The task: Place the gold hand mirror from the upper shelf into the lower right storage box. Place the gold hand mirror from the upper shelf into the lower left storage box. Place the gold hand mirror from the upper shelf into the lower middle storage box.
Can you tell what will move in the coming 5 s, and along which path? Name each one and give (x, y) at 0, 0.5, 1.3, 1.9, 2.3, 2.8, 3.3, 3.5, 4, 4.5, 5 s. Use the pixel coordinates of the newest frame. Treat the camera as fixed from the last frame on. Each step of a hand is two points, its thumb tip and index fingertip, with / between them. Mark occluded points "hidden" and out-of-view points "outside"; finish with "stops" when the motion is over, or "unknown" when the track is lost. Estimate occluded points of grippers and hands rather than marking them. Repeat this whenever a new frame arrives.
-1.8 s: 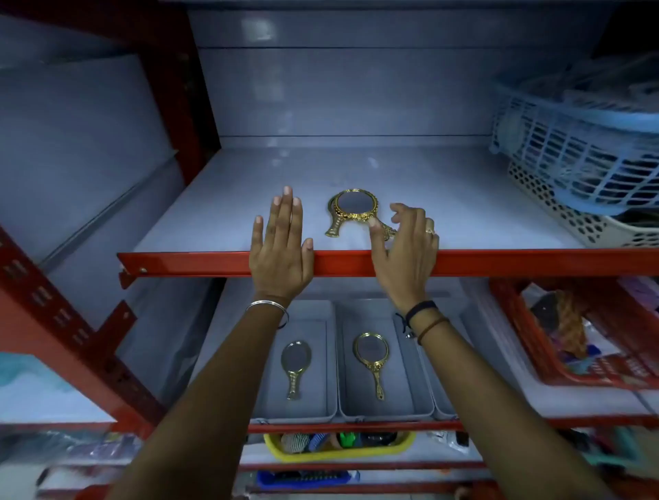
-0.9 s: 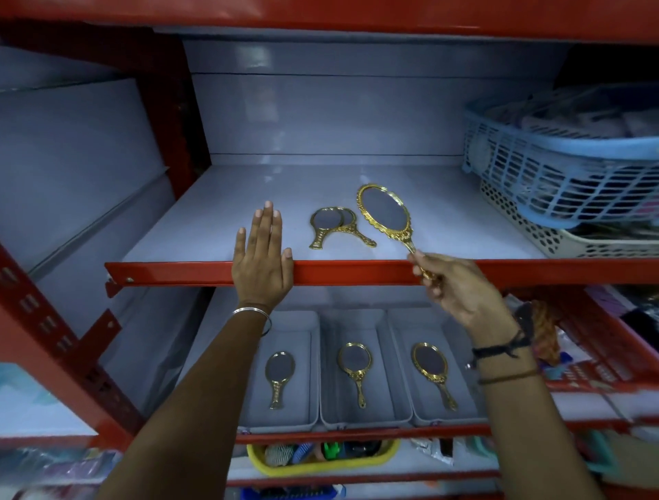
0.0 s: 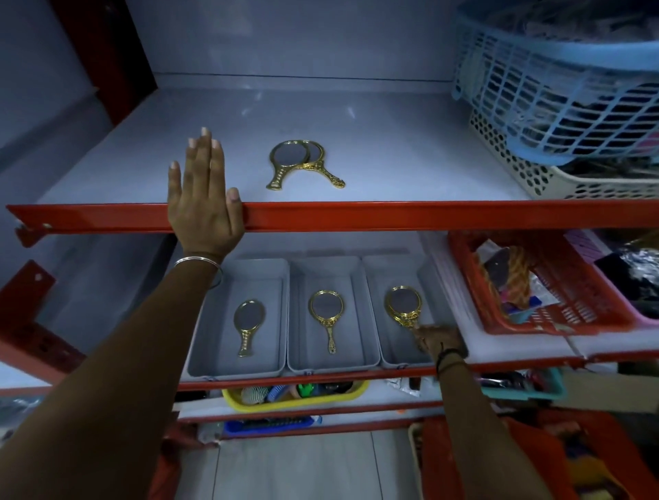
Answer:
small oval gold hand mirror: (286, 161) (286, 161) (288, 150) (290, 284) (243, 315) (243, 324) stops
round gold hand mirror: (315, 162) (315, 162) (315, 162) (315, 162) (315, 162) (315, 162) (315, 162) (313, 158) (322, 140) (331, 302) (326, 310)
right hand: (427, 318)/(419, 336) (408, 262)/(406, 267) (280, 168)/(289, 158) (293, 312)/(297, 316) (245, 334)/(249, 334) (241, 305)/(249, 316) (316, 156)/(328, 168) (336, 167)/(343, 162) (331, 180)/(332, 183) (341, 334)/(342, 332) (324, 329)/(323, 330)

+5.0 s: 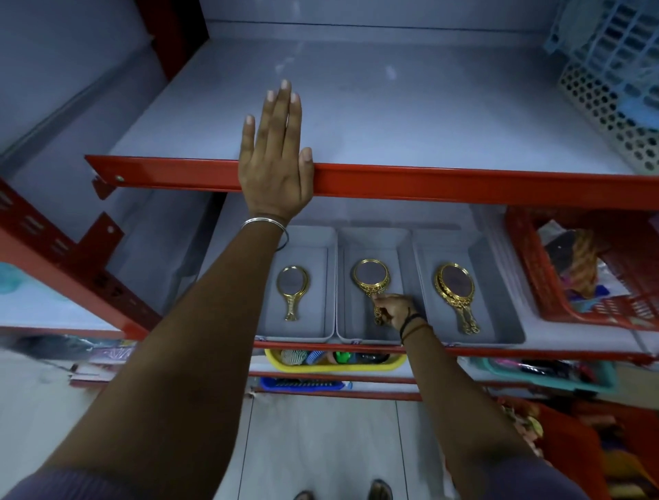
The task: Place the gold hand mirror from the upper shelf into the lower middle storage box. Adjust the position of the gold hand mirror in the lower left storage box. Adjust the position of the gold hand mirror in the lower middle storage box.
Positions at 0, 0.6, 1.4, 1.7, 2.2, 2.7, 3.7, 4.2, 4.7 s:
left hand: (303, 138)/(284, 93) (308, 202)/(301, 159) (273, 291)/(273, 287) (280, 293)/(283, 283) (281, 293)/(284, 279) (280, 305)/(283, 307) (282, 306)/(284, 311) (348, 278)/(353, 275) (358, 282)/(354, 274)
right hand: (370, 300)/(370, 302) (348, 271)/(349, 276) (312, 290)/(301, 288) (306, 288)/(301, 285) (306, 290)/(300, 284) (304, 302)/(301, 308) (300, 305)/(296, 312) (385, 275)/(384, 275) (393, 267)/(393, 264)

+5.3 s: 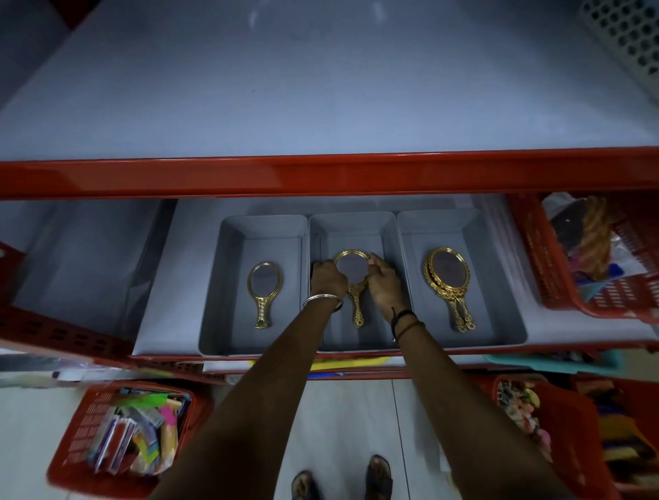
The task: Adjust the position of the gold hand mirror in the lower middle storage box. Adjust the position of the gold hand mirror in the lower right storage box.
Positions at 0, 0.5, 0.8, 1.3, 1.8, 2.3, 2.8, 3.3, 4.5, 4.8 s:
left hand: (333, 276)/(332, 270) (332, 276)/(332, 270) (337, 295)/(341, 297) (348, 308)/(352, 308) (343, 297)/(346, 298) (442, 293)/(442, 289) (455, 309)/(445, 295) (456, 304)/(443, 285) (442, 299)/(440, 289) (442, 305)/(440, 308)
right hand: (371, 259)/(372, 254) (372, 262)/(375, 254) (382, 294)/(370, 301) (371, 312)/(359, 312) (379, 303)/(369, 306) (463, 289)/(466, 273) (459, 296)/(458, 292) (463, 302)/(458, 303) (464, 292)/(457, 282) (458, 299)/(461, 306)

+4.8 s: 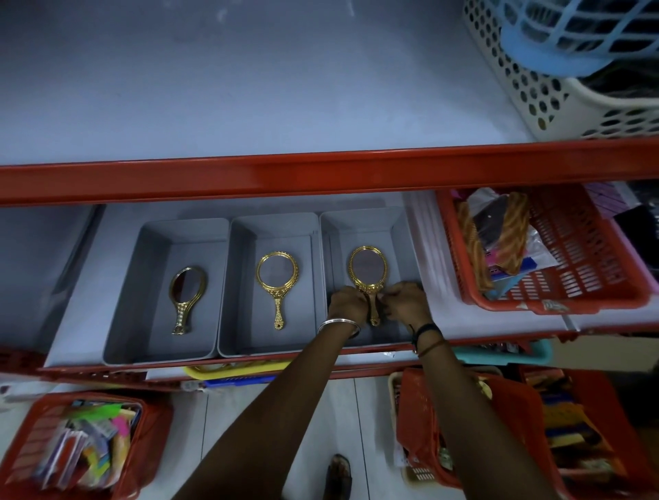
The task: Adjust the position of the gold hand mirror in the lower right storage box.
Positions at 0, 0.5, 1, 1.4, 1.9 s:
left hand: (361, 303)/(362, 307) (367, 308)/(369, 311) (365, 306)/(365, 308) (365, 315)/(367, 317) (364, 313)/(368, 319)

